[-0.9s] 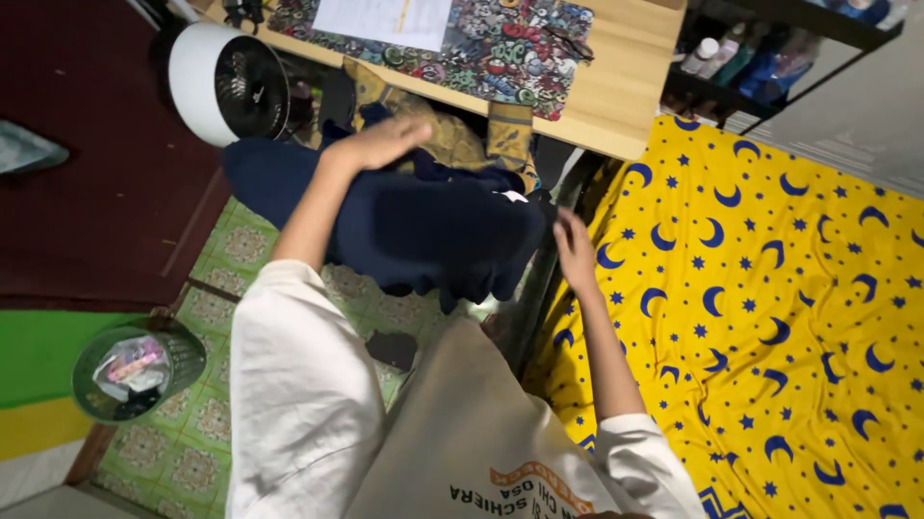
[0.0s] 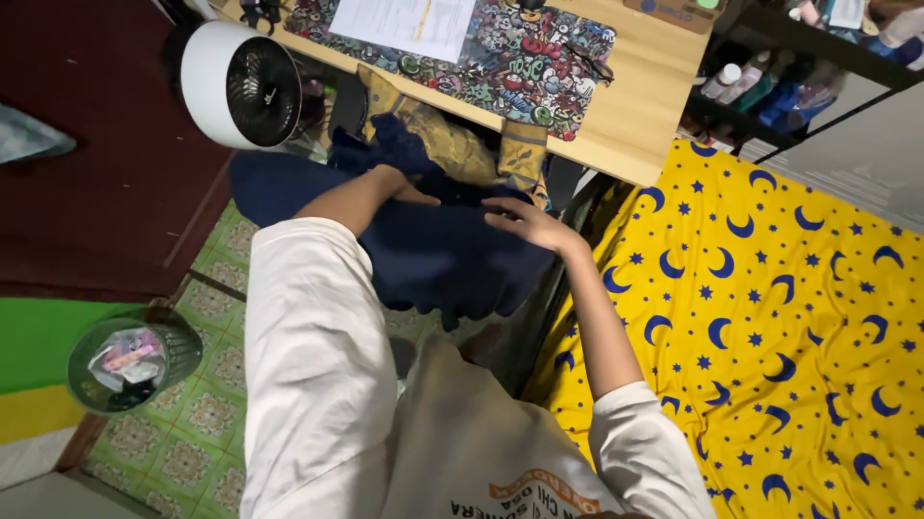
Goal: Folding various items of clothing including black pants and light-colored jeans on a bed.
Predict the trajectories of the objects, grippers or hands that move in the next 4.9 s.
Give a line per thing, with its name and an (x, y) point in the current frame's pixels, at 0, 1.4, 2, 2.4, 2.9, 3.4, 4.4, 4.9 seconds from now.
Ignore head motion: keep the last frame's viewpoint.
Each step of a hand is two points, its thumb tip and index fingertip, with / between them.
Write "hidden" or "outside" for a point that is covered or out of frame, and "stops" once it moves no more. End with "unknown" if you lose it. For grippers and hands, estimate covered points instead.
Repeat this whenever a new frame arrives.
navy blue garment: (419, 242) (406, 244) (280, 346) (381, 252) (391, 246) (395, 249) (677, 289) (774, 337)
left hand: (439, 205)/(420, 185) (346, 252)/(315, 219) (234, 478)/(191, 476) (372, 253)/(391, 226) (399, 251)/(395, 227) (383, 235)/(377, 219) unknown
right hand: (489, 221)/(484, 202) (485, 259)/(484, 228) (491, 326)/(463, 302) (483, 266)/(485, 227) (454, 294)/(478, 241) (456, 277)/(483, 246) (719, 254)/(783, 206) unknown

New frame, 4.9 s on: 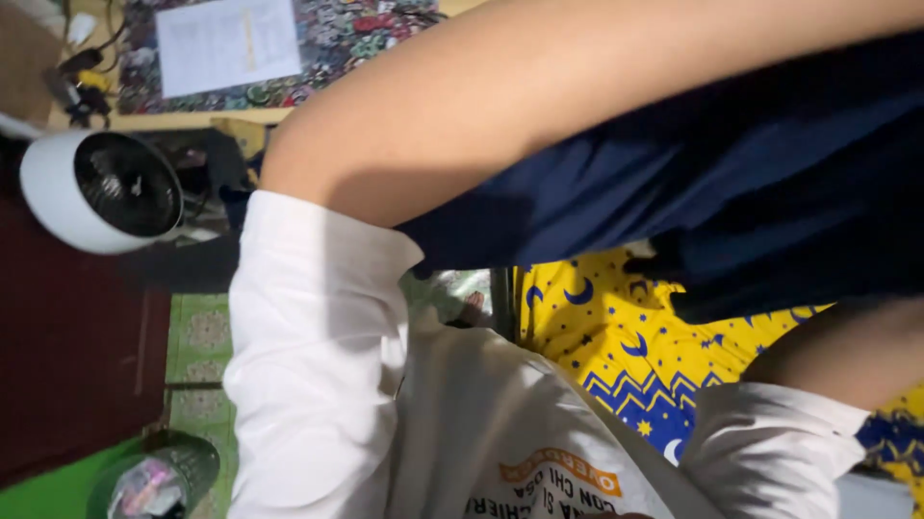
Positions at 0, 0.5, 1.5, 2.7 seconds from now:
navy blue garment: (670, 174) (768, 170) (644, 139) (721, 150)

